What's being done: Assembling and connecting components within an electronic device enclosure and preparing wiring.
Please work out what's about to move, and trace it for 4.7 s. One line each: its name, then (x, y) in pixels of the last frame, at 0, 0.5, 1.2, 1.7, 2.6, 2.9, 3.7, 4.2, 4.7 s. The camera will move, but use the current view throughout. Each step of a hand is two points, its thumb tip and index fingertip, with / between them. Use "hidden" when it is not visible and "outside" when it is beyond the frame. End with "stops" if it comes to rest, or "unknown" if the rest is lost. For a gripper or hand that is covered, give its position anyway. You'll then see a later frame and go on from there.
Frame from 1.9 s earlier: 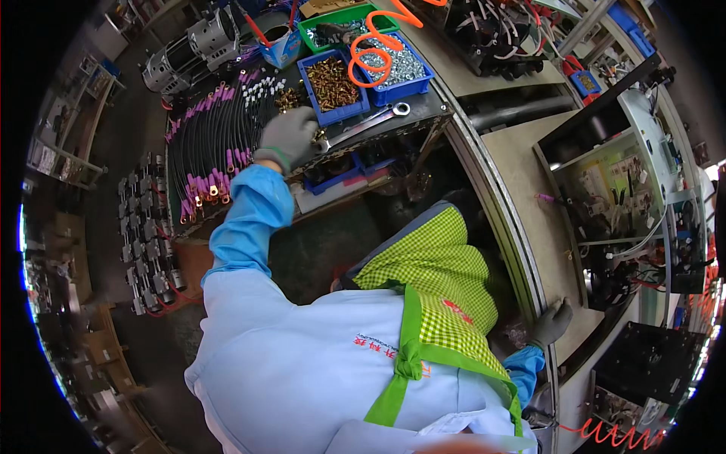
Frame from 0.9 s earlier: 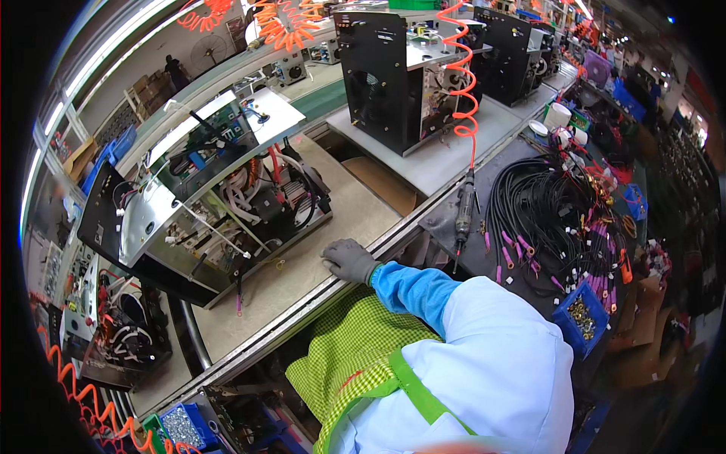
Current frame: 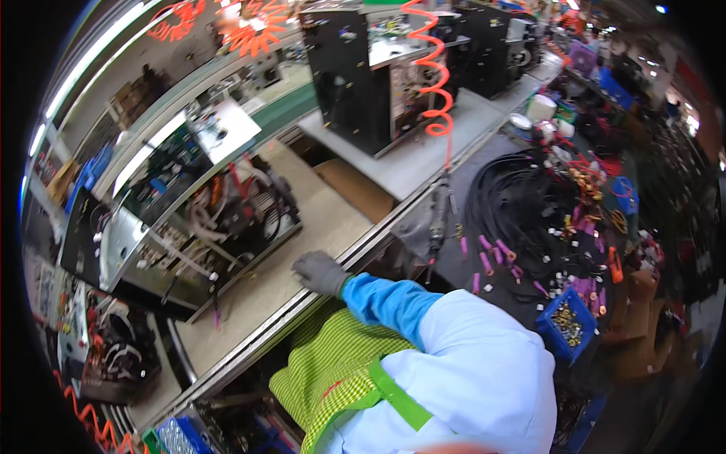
small brass screws: hidden hidden (268, 288) (268, 288) (268, 288) (268, 288) (268, 288) (269, 281) (208, 289)
left hand: outside/(204, 450) (276, 293)/(271, 285) (193, 293)/(195, 288) (212, 274)/(206, 266) (263, 375)/(258, 364) (257, 385)/(249, 374) (217, 274)/(213, 272) (189, 272)/(191, 270) (215, 270)/(215, 261)
right hand: (297, 279)/(296, 270) (311, 278)/(302, 270) (292, 269)/(288, 262) (285, 293)/(284, 286) outside outside (294, 266)/(287, 258) (281, 272)/(280, 266) (226, 278)/(223, 270)

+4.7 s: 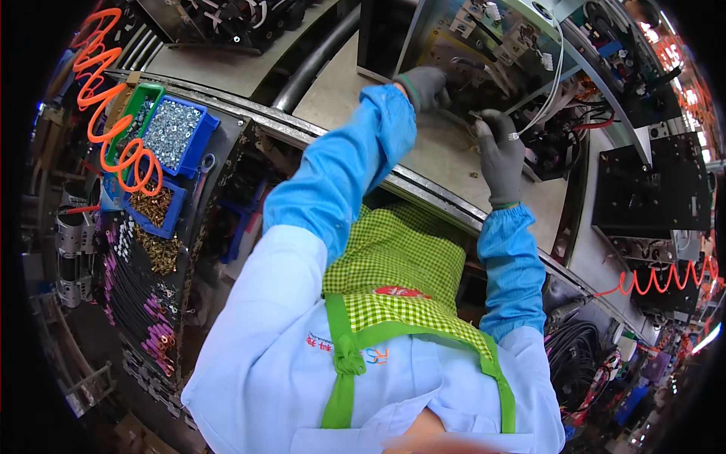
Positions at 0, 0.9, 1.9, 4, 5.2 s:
left hand: (455, 89)/(462, 84) (476, 76)/(480, 67) (471, 76)/(477, 78) (480, 84)/(483, 83) (477, 99)/(478, 90)
right hand: (478, 124)/(482, 115) (480, 85)/(484, 74) (480, 92)/(486, 84) (474, 103)/(478, 92) (479, 117)/(481, 111)

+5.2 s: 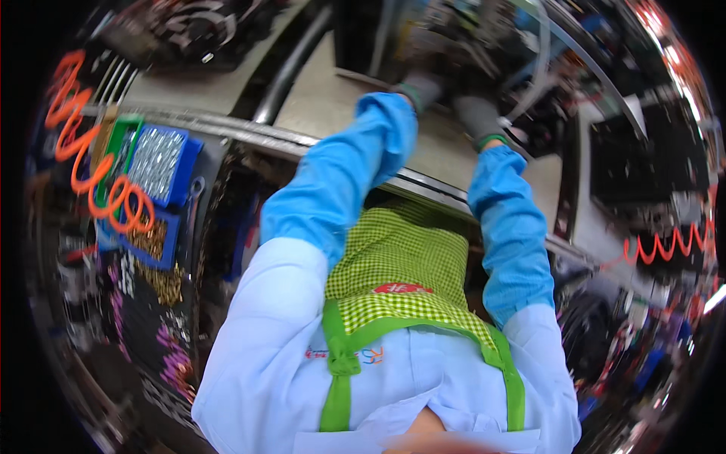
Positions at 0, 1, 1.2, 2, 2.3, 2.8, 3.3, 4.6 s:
grey pneumatic screwdriver: (571, 278) (563, 285) (571, 279) (500, 195) (486, 185) (483, 199) (474, 184) (454, 168)
left hand: (457, 82)/(457, 72) (426, 79)/(429, 73) (428, 68)/(427, 64) (449, 67)/(451, 64) (449, 77)/(447, 62) (451, 76)/(448, 65) (447, 77)/(443, 61) (453, 85)/(444, 59)
right hand: (461, 100)/(463, 93) (572, 285)/(569, 269) (583, 277)/(582, 264) (503, 224)/(495, 217) (494, 204)/(479, 208) (492, 217)/(477, 221) (485, 194)/(465, 201) (478, 164)/(443, 167)

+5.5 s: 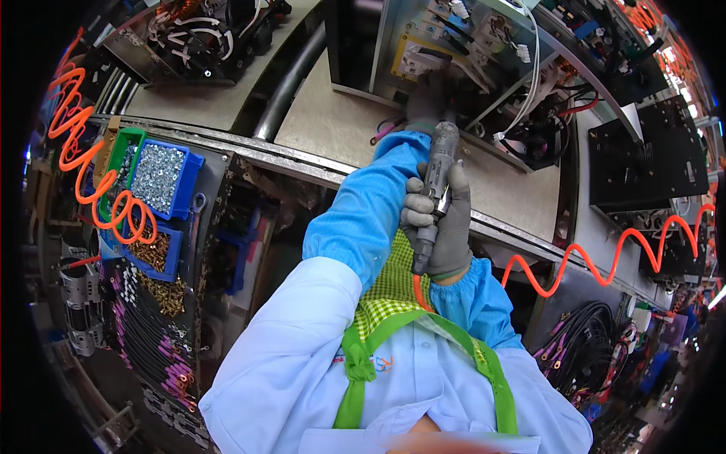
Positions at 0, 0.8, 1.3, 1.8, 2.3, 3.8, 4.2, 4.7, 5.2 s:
grey pneumatic screwdriver: (437, 182) (437, 194) (430, 189) (425, 187) (414, 184) (444, 184) (437, 180) stops
left hand: (452, 99)/(438, 75) (447, 96)/(439, 75) (449, 98)/(437, 74) (451, 97)/(440, 72) (453, 100)/(441, 80) (442, 148)/(449, 119) (475, 148)/(475, 113) (476, 131)/(471, 97) (475, 132)/(468, 95)
right hand: (460, 167)/(425, 167) (446, 190)/(426, 190) (437, 183)/(419, 193) (430, 176)/(412, 190) (416, 175)/(398, 188) (467, 170)/(431, 173) (459, 167)/(424, 173) (452, 173)/(417, 179) (450, 172)/(417, 178)

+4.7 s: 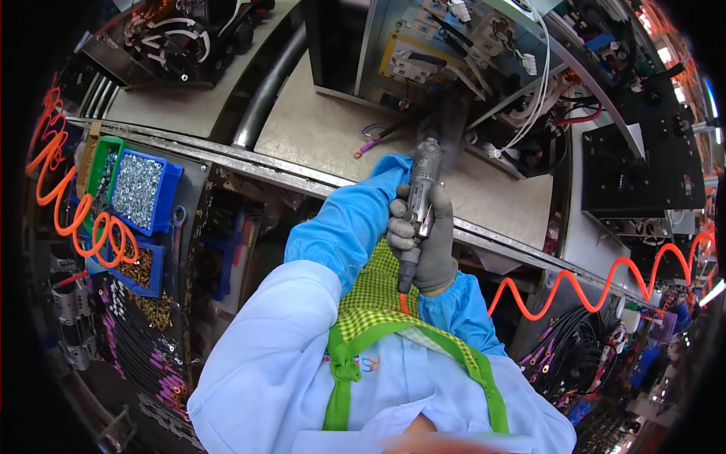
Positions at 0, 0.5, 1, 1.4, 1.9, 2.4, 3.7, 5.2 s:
grey pneumatic screwdriver: (422, 195) (420, 194) (422, 196) (417, 197) (437, 210) (435, 197) (428, 192) (514, 271)
left hand: (468, 134)/(463, 99) (467, 135)/(461, 97) (473, 133)/(467, 97) (474, 129)/(469, 89) (480, 134)/(476, 91) (476, 129)/(474, 89) (478, 125)/(478, 90) (441, 185)/(446, 173)
right hand: (442, 185)/(404, 191) (440, 184)/(404, 190) (445, 184)/(406, 189) (433, 196)/(403, 199) (453, 222)/(421, 215) (450, 205)/(421, 201) (450, 188)/(413, 187) (525, 263)/(537, 258)

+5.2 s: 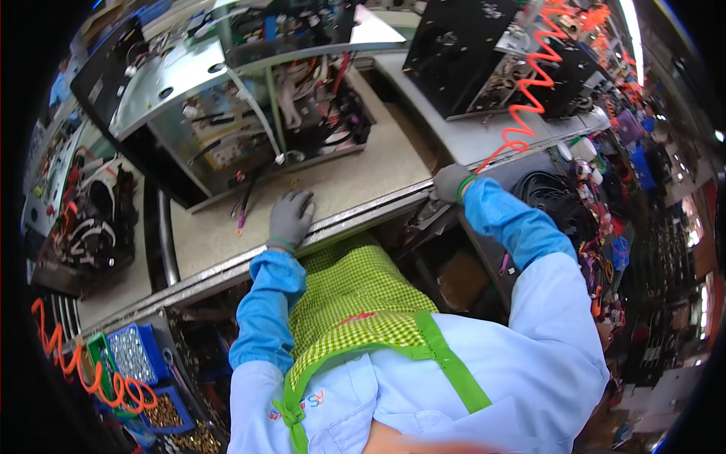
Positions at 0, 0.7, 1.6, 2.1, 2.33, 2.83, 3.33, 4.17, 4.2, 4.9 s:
grey pneumatic screwdriver: (431, 211) (442, 198) stops
left hand: (310, 206)/(307, 195) (305, 211)/(307, 205) (370, 218)/(380, 186) (365, 212)/(372, 178) (365, 211)/(373, 178) (367, 207)/(374, 175) (542, 279)/(555, 266) (541, 328)/(549, 317) (543, 325)/(555, 311) (540, 322)/(563, 301)
right hand: (433, 198)/(440, 186) (485, 281)/(486, 258) (482, 269)/(478, 249) (541, 347)/(559, 342) (557, 363)/(566, 364) (553, 356)/(561, 355) (551, 357)/(558, 355) (560, 328)/(561, 321) (559, 327)/(560, 319) (562, 334)/(563, 329)

